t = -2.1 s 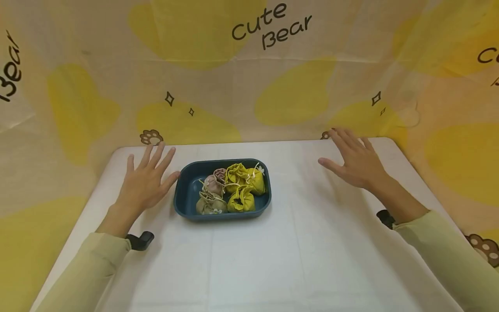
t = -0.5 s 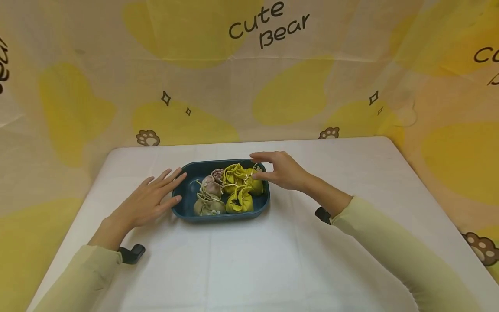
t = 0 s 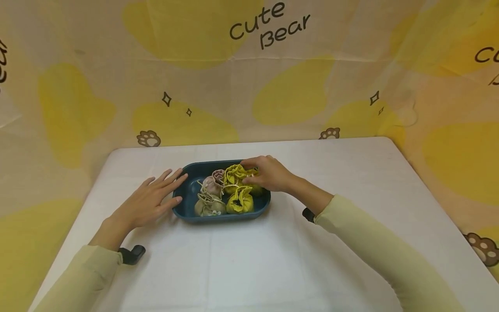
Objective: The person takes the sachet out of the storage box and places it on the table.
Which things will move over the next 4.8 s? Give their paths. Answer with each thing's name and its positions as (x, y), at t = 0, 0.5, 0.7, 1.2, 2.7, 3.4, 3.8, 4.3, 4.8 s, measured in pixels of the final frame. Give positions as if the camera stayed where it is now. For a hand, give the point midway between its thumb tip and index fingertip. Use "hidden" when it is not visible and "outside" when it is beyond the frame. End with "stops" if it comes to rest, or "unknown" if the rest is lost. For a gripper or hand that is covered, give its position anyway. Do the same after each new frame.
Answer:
yellow drawstring sachet: (253, 184) (252, 183) (252, 183) (253, 176) (304, 165) (315, 168) (313, 172) stops
right hand: (237, 174) (236, 175) (237, 174) (245, 166) (301, 148) (313, 154) (302, 153) (272, 168) (252, 187)

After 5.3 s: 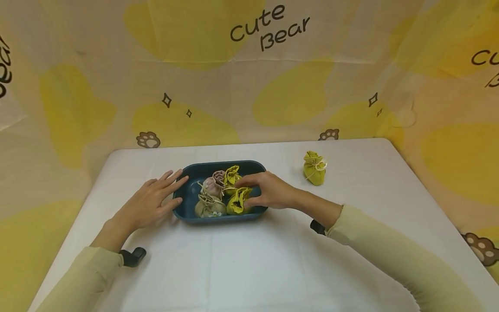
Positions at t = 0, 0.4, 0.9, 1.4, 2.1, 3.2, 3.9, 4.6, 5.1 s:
yellow drawstring sachet: (239, 202) (240, 203) (239, 202) (247, 195) (268, 172) (293, 167) stops
right hand: (236, 197) (232, 197) (232, 196) (240, 186) (263, 161) (289, 155) (259, 159) (230, 173) (225, 176)

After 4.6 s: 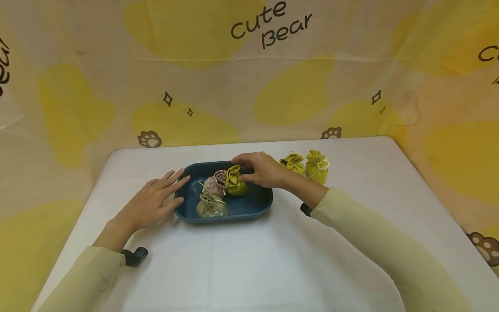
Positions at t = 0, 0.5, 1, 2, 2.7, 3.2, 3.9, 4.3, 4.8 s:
yellow drawstring sachet: (236, 182) (236, 182) (237, 183) (254, 157) (268, 147) (270, 159) stops
right hand: (231, 172) (226, 176) (228, 173) (250, 144) (264, 131) (265, 142) (252, 144) (229, 164) (210, 191)

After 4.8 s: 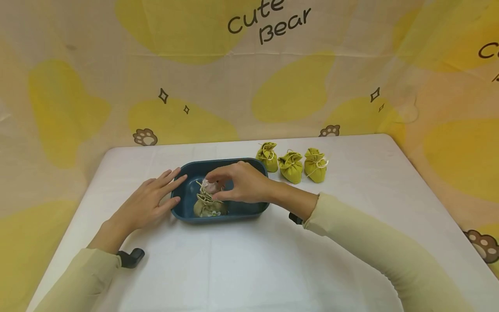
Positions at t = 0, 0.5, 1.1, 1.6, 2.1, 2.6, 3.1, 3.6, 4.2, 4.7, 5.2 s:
gray-green drawstring sachet: (209, 205) (207, 205) (212, 205) (219, 194) (237, 186) (269, 175) (288, 177) (289, 188) stops
right hand: (207, 190) (199, 203) (203, 198) (213, 181) (232, 170) (267, 161) (290, 162) (290, 172) (268, 170) (240, 174) (225, 177)

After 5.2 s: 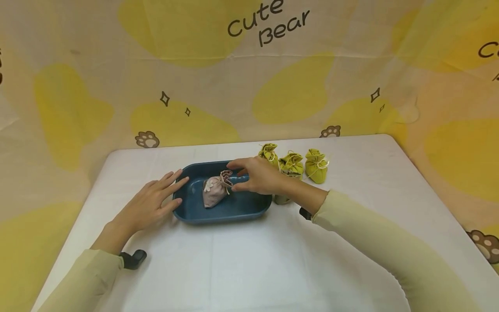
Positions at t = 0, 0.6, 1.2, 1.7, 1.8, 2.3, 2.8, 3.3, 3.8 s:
pink drawstring sachet: (215, 190) (212, 188) (213, 188) (222, 184) (224, 181) (243, 163) (270, 159) (305, 158) (319, 165)
right hand: (226, 178) (216, 181) (215, 178) (219, 172) (220, 169) (237, 148) (267, 139) (304, 140) (319, 154)

